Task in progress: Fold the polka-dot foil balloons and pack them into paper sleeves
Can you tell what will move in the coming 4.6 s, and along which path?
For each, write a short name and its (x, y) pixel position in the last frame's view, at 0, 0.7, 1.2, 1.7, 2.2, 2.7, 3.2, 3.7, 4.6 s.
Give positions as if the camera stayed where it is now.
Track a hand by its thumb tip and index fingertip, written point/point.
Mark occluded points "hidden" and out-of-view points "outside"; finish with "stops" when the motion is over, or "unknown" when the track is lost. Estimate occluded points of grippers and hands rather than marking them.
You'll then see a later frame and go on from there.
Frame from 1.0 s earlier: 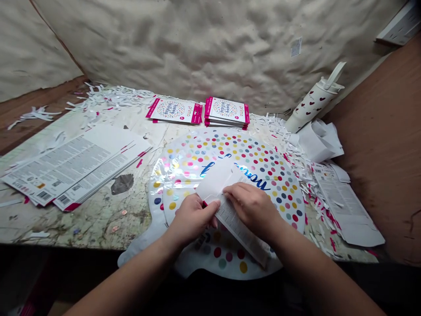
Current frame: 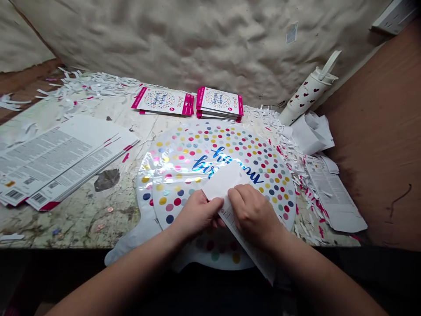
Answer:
white and pink paper sleeve: (238, 215) (223, 186) (222, 177) (220, 168) (219, 169) (225, 165) (185, 98) (164, 97) (164, 97)
polka-dot foil birthday balloon: (222, 180) (222, 180) (222, 180) (222, 180) (222, 180) (222, 180) (222, 180) (222, 180) (232, 191)
left hand: (226, 203)/(227, 212) (191, 203)/(207, 196) (211, 198)/(204, 196) (213, 200)/(210, 210) (207, 190)/(208, 199) (196, 188)/(199, 172) (144, 119)/(156, 101) (190, 137)/(195, 133) (234, 240)/(221, 234)
right hand: (239, 196)/(234, 201) (238, 203)/(225, 194) (233, 203)/(230, 202) (228, 202)/(218, 189) (220, 210)/(217, 191) (259, 176)/(284, 146) (247, 181)/(252, 161) (253, 254)/(235, 224) (234, 239)/(228, 241)

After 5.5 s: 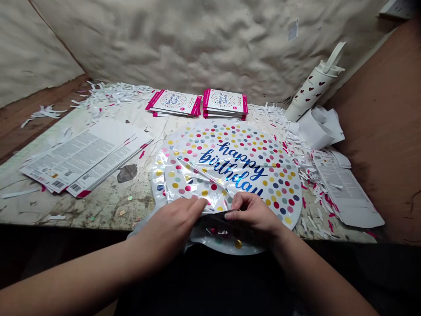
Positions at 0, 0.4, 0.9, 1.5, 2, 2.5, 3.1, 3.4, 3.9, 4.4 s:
polka-dot foil birthday balloon: (232, 176) (234, 176) (224, 180) (229, 156) (227, 154) (227, 156) (224, 156) (229, 156) (224, 156) (210, 149)
left hand: (189, 217)/(203, 216) (176, 226)/(182, 205) (179, 205)/(197, 203) (184, 150)/(179, 152) (201, 187)/(205, 166) (234, 186)/(228, 161) (241, 190)/(230, 170) (240, 193)/(230, 174) (243, 194)/(234, 166) (217, 199)/(216, 197)
right hand: (225, 217)/(236, 212) (231, 209)/(240, 209) (291, 210)/(280, 192) (282, 154)/(283, 163) (228, 162)/(234, 143) (264, 190)/(268, 172) (295, 165)/(301, 160) (320, 165)/(311, 158) (289, 167)/(293, 160) (191, 178)/(181, 167)

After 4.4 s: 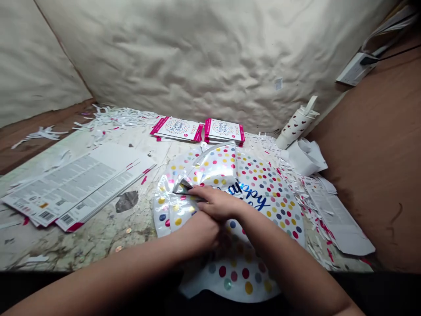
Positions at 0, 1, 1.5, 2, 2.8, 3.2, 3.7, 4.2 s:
polka-dot foil birthday balloon: (212, 174) (204, 170) (216, 218) (217, 201) (226, 181) (227, 182) (214, 194) (216, 201)
left hand: (222, 229)/(221, 226) (188, 213)/(193, 198) (176, 188)/(175, 190) (186, 193)/(191, 186) (249, 212)/(252, 191) (251, 217)/(248, 205) (193, 262)/(204, 254) (218, 243)/(215, 252)
right hand: (198, 206)/(187, 194) (232, 162)/(228, 161) (238, 240)/(227, 234) (245, 202)/(246, 200) (286, 180)/(289, 181) (254, 205)/(243, 193) (215, 236)/(204, 234) (235, 230)/(225, 220)

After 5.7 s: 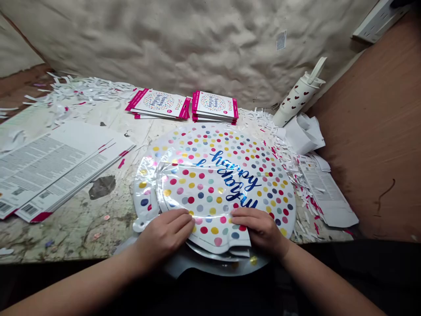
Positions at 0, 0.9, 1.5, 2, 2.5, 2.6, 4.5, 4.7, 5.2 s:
polka-dot foil birthday balloon: (203, 206) (203, 183) (220, 212) (218, 181) (217, 182) (219, 181) (197, 194) (179, 176) (181, 191)
left hand: (189, 227)/(195, 227) (206, 220)/(210, 196) (199, 219)/(221, 207) (208, 186)/(200, 195) (207, 188)/(200, 194) (207, 188)/(200, 193) (175, 197)/(187, 194) (153, 174)/(168, 181) (160, 171)/(166, 184)
right hand: (242, 224)/(232, 218) (233, 206)/(221, 196) (239, 216)/(238, 196) (234, 178)/(234, 178) unknown

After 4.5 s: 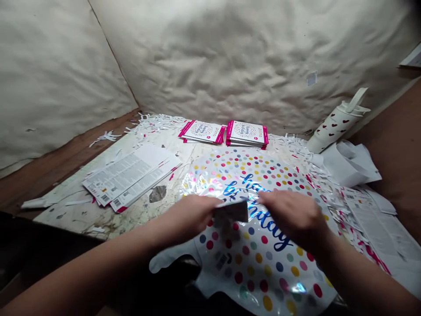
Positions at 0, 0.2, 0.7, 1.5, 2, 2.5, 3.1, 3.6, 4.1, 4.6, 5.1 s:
polka-dot foil birthday balloon: (232, 211) (219, 193) (218, 205) (269, 208) (269, 197) (280, 210) (276, 214) (264, 211) hidden hidden hidden
white and pink paper sleeve: (124, 173) (124, 173) (124, 173) (137, 169) (221, 235) (221, 232) (221, 235) (223, 232) (251, 204) (256, 219) (261, 237)
left hand: (213, 210)/(222, 209) (203, 188)/(211, 196) (205, 186)/(206, 197) (140, 168)/(140, 161) (243, 220)/(242, 220) (246, 223)/(249, 219) (249, 222)/(250, 220) (250, 215)/(249, 216) (254, 194)/(256, 194) (245, 212)/(238, 237) (249, 221)/(244, 246)
right hand: (266, 204)/(259, 196) (250, 201)/(246, 176) (229, 195)/(225, 191) (274, 204)/(273, 198) (273, 193)/(274, 191) (288, 206)/(289, 201) (282, 212)/(280, 211) (265, 199)/(269, 195) (275, 205)/(274, 178) (274, 200)/(267, 198) (261, 216)/(252, 216)

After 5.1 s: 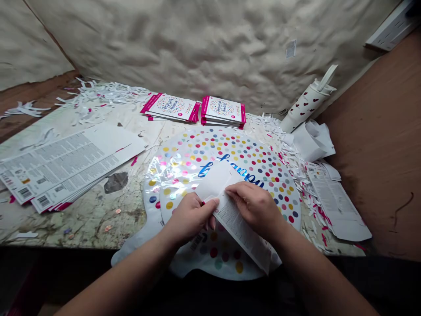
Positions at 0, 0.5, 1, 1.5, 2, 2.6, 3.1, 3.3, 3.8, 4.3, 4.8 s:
white and pink paper sleeve: (234, 215) (236, 213) (225, 193) (218, 181) (219, 172) (215, 175) (220, 166) (242, 174) (165, 100) (174, 105) (174, 105)
polka-dot foil birthday balloon: (229, 189) (229, 189) (229, 189) (229, 189) (229, 189) (229, 189) (229, 189) (229, 189) (229, 189) (232, 185) (239, 192)
left hand: (222, 201)/(217, 226) (219, 202)/(217, 222) (205, 196)/(211, 176) (211, 210)/(206, 212) (208, 199)/(204, 207) (203, 191)/(203, 201) (204, 193)/(202, 183) (210, 191)/(217, 168) (166, 112)/(173, 105) unknown
right hand: (234, 194)/(226, 196) (269, 177)/(266, 182) (244, 200)/(231, 185) (229, 210)/(226, 211) (227, 198)/(217, 188) (215, 211)/(212, 193) (259, 182)/(265, 163) (259, 182)/(256, 169) (253, 216)/(248, 200) (274, 250)/(254, 240) (243, 243)/(239, 232)

